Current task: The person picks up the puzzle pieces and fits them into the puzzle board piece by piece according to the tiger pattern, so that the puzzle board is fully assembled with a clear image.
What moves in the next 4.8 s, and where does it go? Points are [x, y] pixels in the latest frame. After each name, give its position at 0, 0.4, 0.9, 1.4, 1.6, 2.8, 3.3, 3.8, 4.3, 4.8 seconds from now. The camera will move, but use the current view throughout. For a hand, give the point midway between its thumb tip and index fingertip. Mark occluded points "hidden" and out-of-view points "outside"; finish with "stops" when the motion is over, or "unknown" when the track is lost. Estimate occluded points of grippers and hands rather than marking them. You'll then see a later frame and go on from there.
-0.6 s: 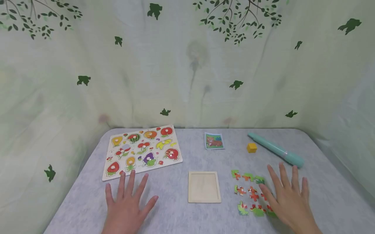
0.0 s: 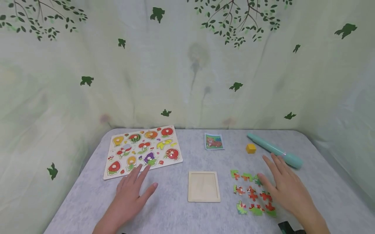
left hand: [149, 174] [160, 172] [171, 170] [178, 170] [181, 173] [184, 185] [185, 186] [186, 187] stops
right hand: [255, 166] [249, 165] [240, 161] [234, 159] [231, 162] [228, 173] stops

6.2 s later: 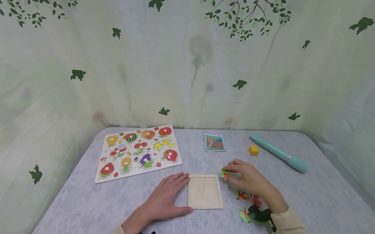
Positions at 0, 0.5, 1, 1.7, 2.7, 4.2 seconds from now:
green and orange corner puzzle piece: [224, 175] [218, 175] [211, 176] [201, 181] [194, 184] [195, 184]
right hand: [219, 175] [213, 175] [205, 175] [196, 180] [190, 184] [189, 183]

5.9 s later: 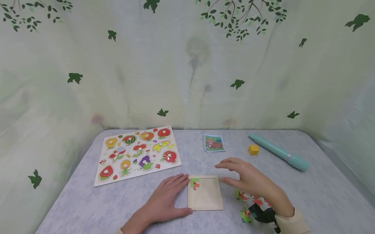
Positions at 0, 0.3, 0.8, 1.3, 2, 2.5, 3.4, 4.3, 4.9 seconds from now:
right hand: [213, 174] [218, 172] [228, 171] [236, 172] [241, 177] [243, 179] [244, 181] [243, 180] [242, 178]

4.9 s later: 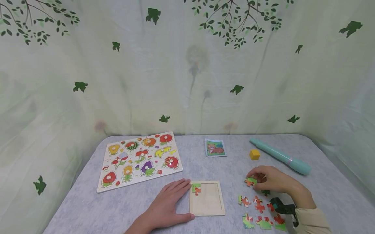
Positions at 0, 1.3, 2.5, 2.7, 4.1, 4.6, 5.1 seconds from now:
green and orange edge puzzle piece: [250, 181] [240, 182] [226, 177] [224, 177] [204, 187] stops
right hand: [244, 183] [233, 183] [220, 177] [218, 178] [201, 189] stops

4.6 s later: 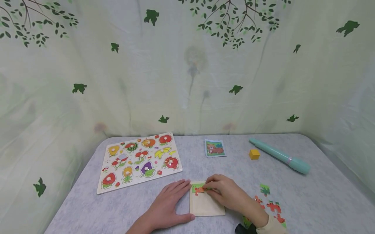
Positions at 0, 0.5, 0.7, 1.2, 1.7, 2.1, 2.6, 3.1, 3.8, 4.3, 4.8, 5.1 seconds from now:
right hand: [199, 191] [199, 190] [199, 191] [199, 191] [200, 191] [204, 188] [212, 185] [227, 187] [244, 189] [248, 188] [254, 186] [255, 187]

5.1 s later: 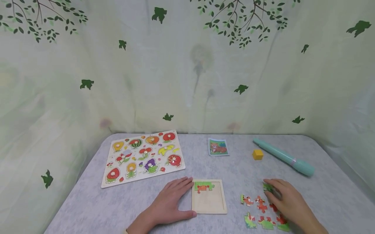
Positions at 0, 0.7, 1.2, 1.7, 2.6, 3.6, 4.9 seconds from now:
dark green leaf puzzle piece: [268, 188] [268, 189] [265, 187] [262, 184] [248, 179] [231, 181] [217, 186]
right hand: [258, 187] [259, 191] [258, 189] [254, 186] [241, 181] [224, 183] [210, 188]

